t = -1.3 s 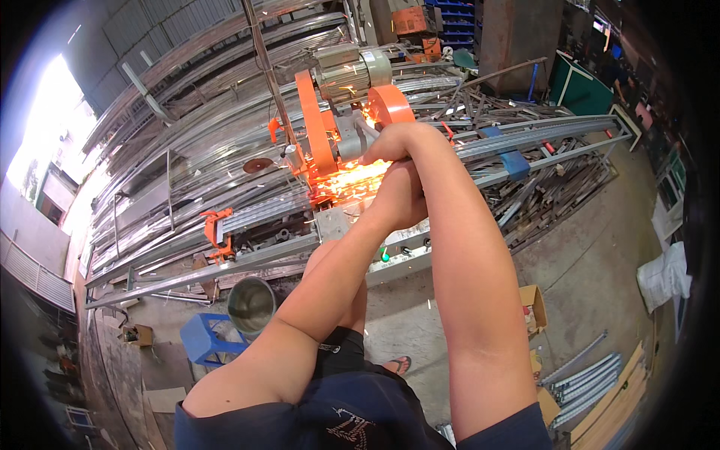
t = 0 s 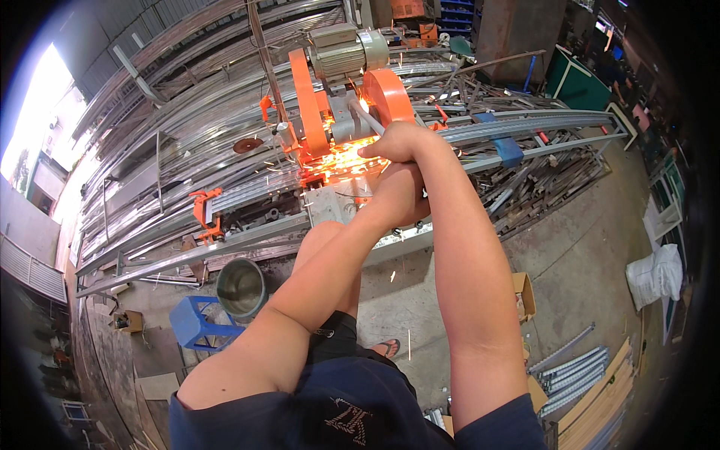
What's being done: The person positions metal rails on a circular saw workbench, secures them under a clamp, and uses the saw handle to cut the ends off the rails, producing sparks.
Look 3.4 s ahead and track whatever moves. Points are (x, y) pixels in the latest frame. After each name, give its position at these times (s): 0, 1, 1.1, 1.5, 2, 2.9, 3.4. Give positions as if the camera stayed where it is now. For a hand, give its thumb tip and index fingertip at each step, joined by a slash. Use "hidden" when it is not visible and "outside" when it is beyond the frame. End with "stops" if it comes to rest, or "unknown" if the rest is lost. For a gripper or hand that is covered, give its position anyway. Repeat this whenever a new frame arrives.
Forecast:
orange chop saw head with handle: (353, 107) (352, 107) (349, 105) (349, 108) (351, 112) (351, 116) (336, 114)
left hand: (423, 183)/(437, 167) (429, 187)/(441, 182) (428, 188)/(442, 183) (437, 198)/(448, 184) (442, 212)/(445, 193) (432, 236)/(437, 229) (440, 253)/(446, 239)
right hand: (359, 158)/(387, 149) (377, 175)/(394, 164) (377, 177)/(394, 165) (370, 174)/(397, 171) (371, 177)/(400, 175) (380, 213)/(395, 206) (387, 210)/(402, 196)

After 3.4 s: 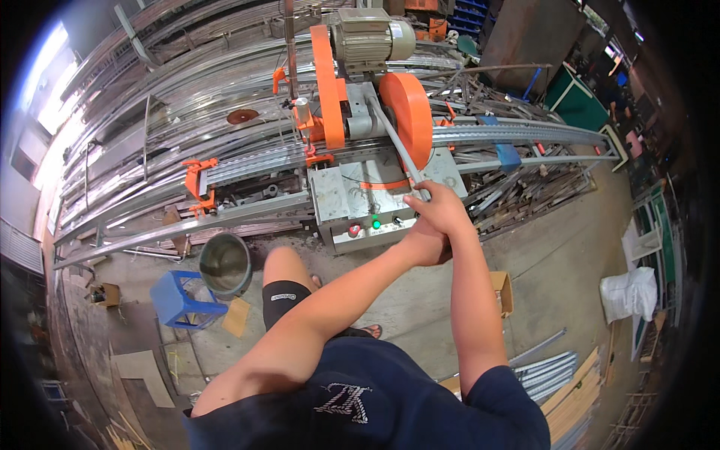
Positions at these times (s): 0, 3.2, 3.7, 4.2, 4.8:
orange chop saw head with handle: (368, 98) hidden (348, 39) (359, 55) (374, 64)
right hand: (409, 201)/(422, 188) (430, 241)/(437, 246) (395, 229)/(401, 231) (400, 237)/(405, 244) (388, 329)/(393, 335)

